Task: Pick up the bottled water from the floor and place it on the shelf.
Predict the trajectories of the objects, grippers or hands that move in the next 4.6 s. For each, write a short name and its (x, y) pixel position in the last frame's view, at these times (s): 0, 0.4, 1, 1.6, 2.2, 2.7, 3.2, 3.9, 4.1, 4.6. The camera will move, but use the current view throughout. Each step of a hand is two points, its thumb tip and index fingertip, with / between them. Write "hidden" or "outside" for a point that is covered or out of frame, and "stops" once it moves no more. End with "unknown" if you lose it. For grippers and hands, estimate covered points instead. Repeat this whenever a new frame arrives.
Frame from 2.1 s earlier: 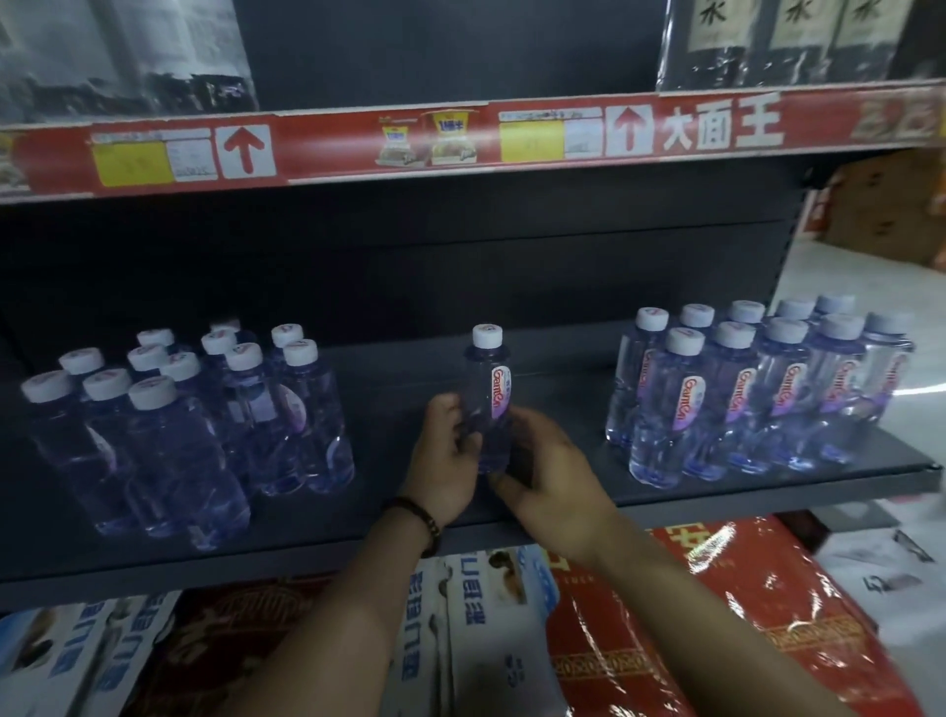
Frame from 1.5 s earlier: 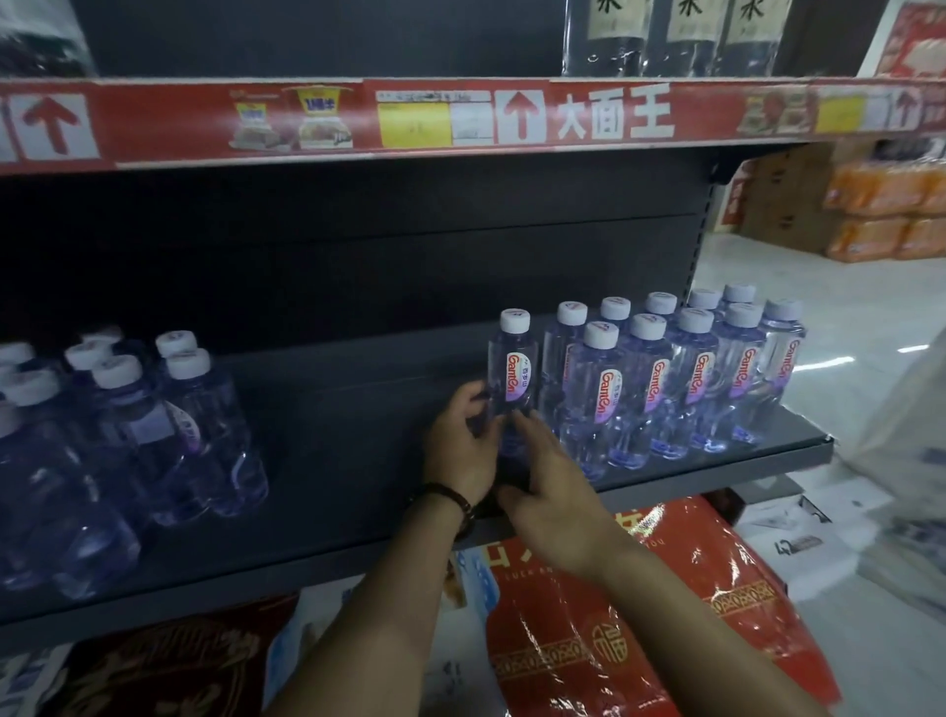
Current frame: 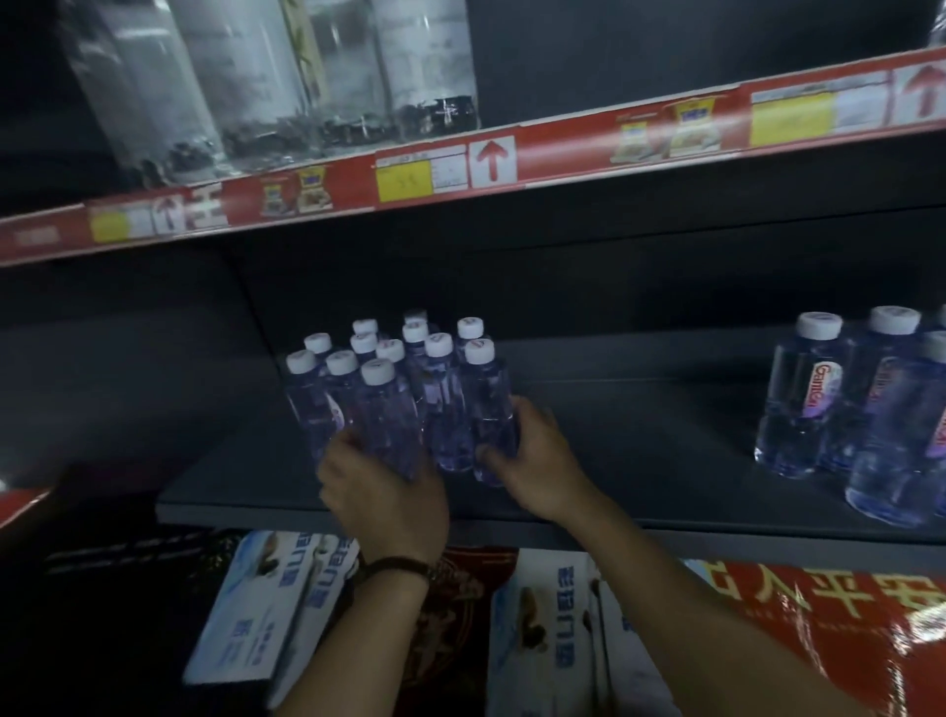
Ganten water bottle: (489, 411) (569, 415) (709, 432) (727, 420) (753, 422) (837, 429) stops
Ganten water bottle: (390, 429) (443, 426) (576, 412) (602, 409) (604, 418) (604, 418) (604, 418) (608, 416) (608, 416) (679, 409)
left hand: (420, 449)/(366, 436) (469, 452)/(428, 439) (607, 454)/(577, 455) (637, 466)/(592, 424) (727, 455)/(712, 413) (803, 465)/(800, 428) (809, 480)/(805, 431) (603, 435)/(566, 397) (596, 454)/(610, 426) (663, 444)/(647, 419)
right hand: (478, 450)/(490, 410) (549, 457)/(572, 419) (674, 494)/(716, 463) (692, 479)/(742, 443) (762, 513)/(769, 449) (853, 508)/(848, 453) (854, 508)/(830, 450) (660, 504)/(628, 437) (637, 500)/(619, 430) (678, 497)/(701, 415)

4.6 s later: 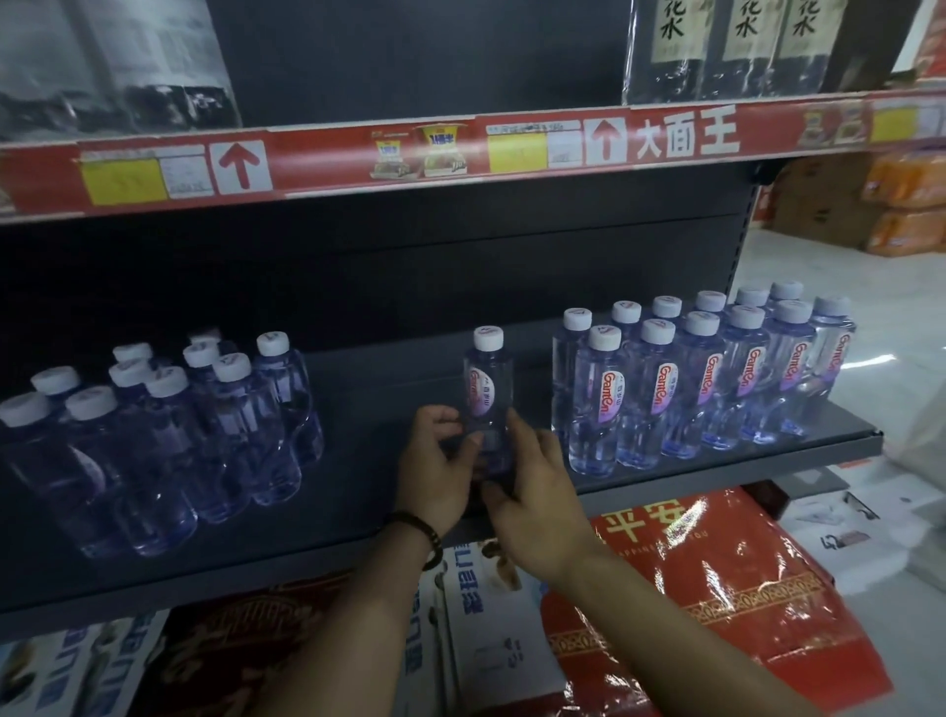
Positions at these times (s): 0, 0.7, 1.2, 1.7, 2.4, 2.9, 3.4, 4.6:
Ganten water bottle: (488, 401) (531, 383) (519, 381) stops
Ganten water bottle: (257, 432) (257, 432) (257, 432) (257, 429) (360, 432) (495, 414) (547, 411) (554, 410)
left hand: (477, 435)/(462, 414) (528, 414)/(515, 397) (423, 440)/(436, 415) (221, 495)/(214, 445) (357, 470)/(355, 433) (491, 440)/(494, 410) (544, 435)/(537, 413) (291, 470)/(274, 422)
right hand: (490, 481)/(504, 404) (492, 481)/(521, 424) (480, 448)/(479, 426) (254, 459)/(267, 420) (371, 492)/(364, 426) (507, 499)/(513, 405) (549, 497)/(566, 408) (298, 444)/(284, 416)

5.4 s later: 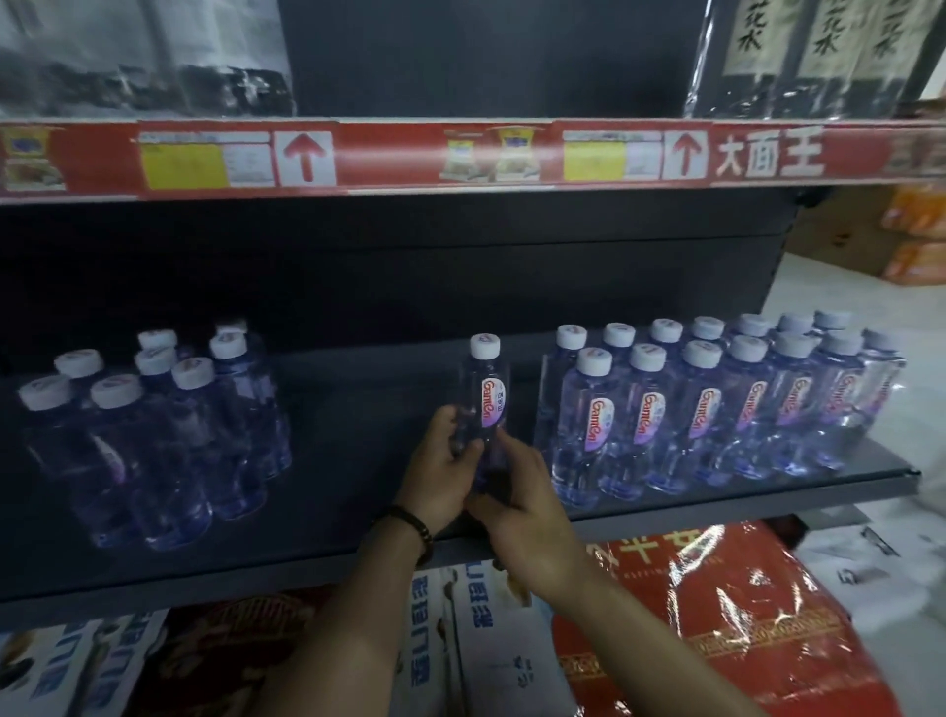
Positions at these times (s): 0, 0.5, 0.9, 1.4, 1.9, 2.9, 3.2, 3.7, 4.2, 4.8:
Ganten water bottle: (483, 409) (518, 401) (518, 401) hidden hidden hidden hidden hidden hidden hidden
Ganten water bottle: (219, 441) (219, 441) (219, 441) (219, 441) (221, 444) (476, 441) (523, 438) (533, 432) (538, 429) hidden
left hand: (476, 445)/(477, 417) (511, 438)/(513, 413) (513, 438)/(511, 410) (183, 482)/(181, 450) (202, 512)/(180, 452) (475, 469)/(473, 431) (520, 466)/(511, 427) (529, 463)/(511, 417) (473, 470)/(465, 428) (140, 489)/(92, 450)
right hand: (471, 499)/(474, 444) (513, 446)/(508, 427) (507, 456)/(506, 430) (284, 480)/(269, 456) (220, 481)/(220, 451) (476, 548)/(489, 440) (525, 548)/(528, 456) (513, 552)/(536, 458) (519, 533)/(511, 493) (220, 439)/(226, 417)

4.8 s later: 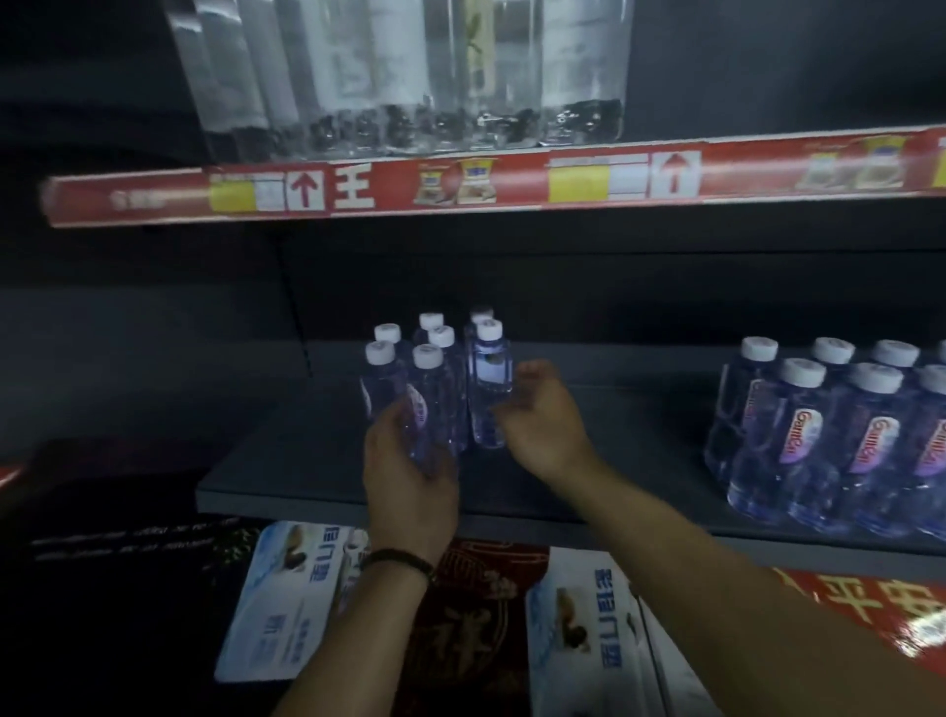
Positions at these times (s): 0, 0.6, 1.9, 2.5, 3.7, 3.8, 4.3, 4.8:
Ganten water bottle: (491, 384) (498, 397) (620, 414) (696, 401) stops
Ganten water bottle: (433, 407) (442, 408) (508, 411) (508, 411) (562, 421) (598, 425) (727, 438) (730, 434)
left hand: (440, 435)/(411, 399) (446, 440)/(421, 418) (624, 451)/(617, 416) (713, 435)/(705, 410) (550, 459)/(546, 419) (584, 464)/(581, 424) (705, 470)/(701, 427) (652, 460)/(652, 425)
right hand: (493, 405)/(501, 387) (485, 409)/(517, 390) (659, 449)/(641, 421) (694, 448)/(691, 430) (566, 486)/(558, 442) (603, 491)/(595, 457) (725, 519)/(719, 448) (675, 516)/(669, 490)

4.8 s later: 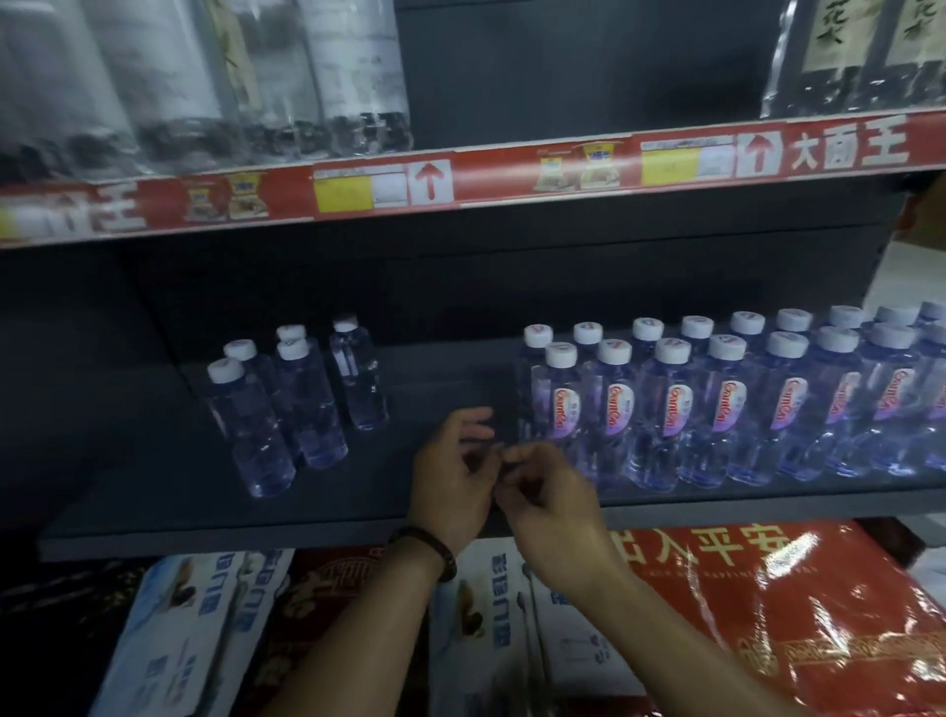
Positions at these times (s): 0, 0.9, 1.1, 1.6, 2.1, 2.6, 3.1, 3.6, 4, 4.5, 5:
Ganten water bottle: (250, 429) (254, 432) (276, 431) (419, 411) (488, 391) stops
Ganten water bottle: (310, 405) (310, 405) (310, 405) (310, 405) (310, 405) (310, 405) (303, 402) (362, 426) (436, 426) (480, 422) (508, 418)
left hand: (495, 447)/(492, 413) (232, 464)/(242, 436) (256, 467)/(257, 452) (405, 440)/(408, 415) (472, 426)/(480, 403) (382, 435)/(373, 402) (308, 457)/(287, 409) (355, 440)/(368, 422) (428, 439)/(435, 424) (474, 445)/(468, 416) (496, 442)/(493, 410)
right hand: (512, 496)/(502, 473) (266, 491)/(251, 443) (281, 487)/(270, 442) (407, 483)/(404, 424) (453, 437)/(468, 404) (408, 441)/(397, 434) (310, 445)/(305, 418) (376, 505)/(373, 432) (436, 524)/(444, 433) (472, 533)/(483, 440) (499, 533)/(499, 448)

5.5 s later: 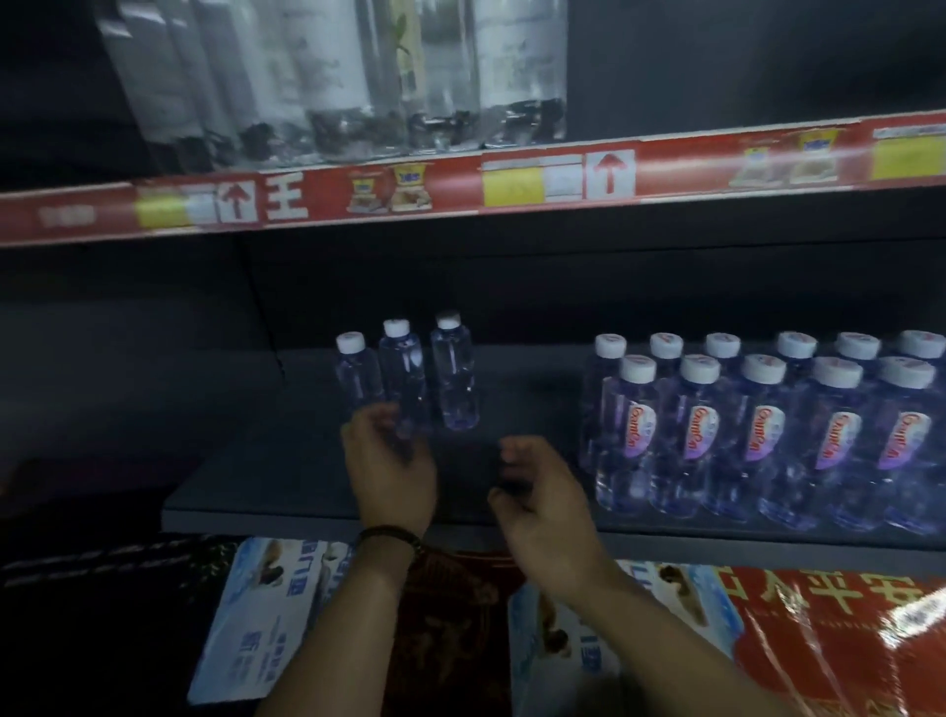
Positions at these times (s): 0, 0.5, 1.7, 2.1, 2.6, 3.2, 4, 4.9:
Ganten water bottle: (454, 373) (448, 372) (553, 397) stops
Ganten water bottle: (405, 377) (405, 377) (405, 377) (405, 377) (405, 377) (402, 387) (541, 435) (574, 431)
left hand: (415, 433)/(400, 412) (422, 425)/(419, 381) (531, 423)/(544, 401) (535, 425)/(545, 404) (419, 430)/(426, 396) (410, 431)/(400, 390) (534, 460)/(529, 425) (476, 445)/(466, 425)
right hand: (499, 495)/(495, 453) (450, 408)/(451, 387) (526, 506)/(541, 425) (521, 509)/(544, 429) (470, 443)/(464, 403) (416, 426)/(425, 396) (520, 530)/(534, 440) (534, 536)/(537, 492)

